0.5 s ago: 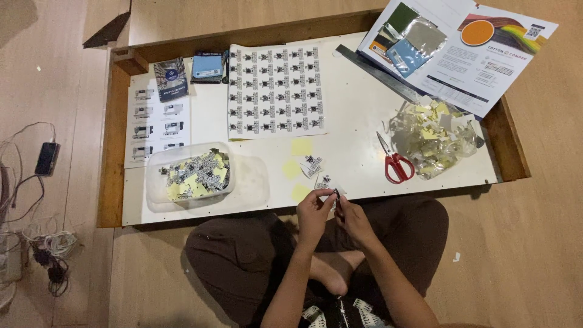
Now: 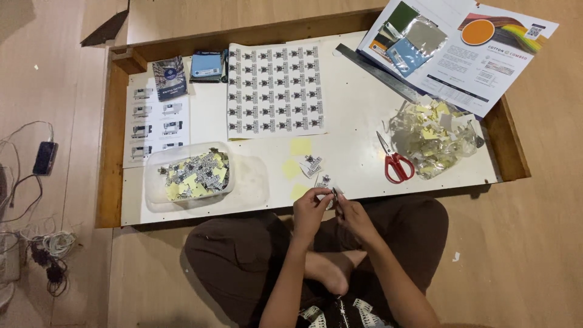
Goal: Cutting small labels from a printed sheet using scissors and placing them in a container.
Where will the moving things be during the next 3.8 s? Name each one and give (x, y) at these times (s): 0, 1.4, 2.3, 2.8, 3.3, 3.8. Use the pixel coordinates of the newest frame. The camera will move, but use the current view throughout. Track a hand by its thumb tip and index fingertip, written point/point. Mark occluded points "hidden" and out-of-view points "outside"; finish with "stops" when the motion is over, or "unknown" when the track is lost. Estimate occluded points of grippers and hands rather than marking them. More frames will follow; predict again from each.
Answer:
small printed label: (327, 198) (315, 184) stops
left hand: (332, 197)/(330, 194) (317, 187)/(317, 176) (322, 189)/(319, 177) stops
right hand: (339, 192)/(342, 214) (328, 189)/(328, 212) (330, 194)/(332, 215) stops

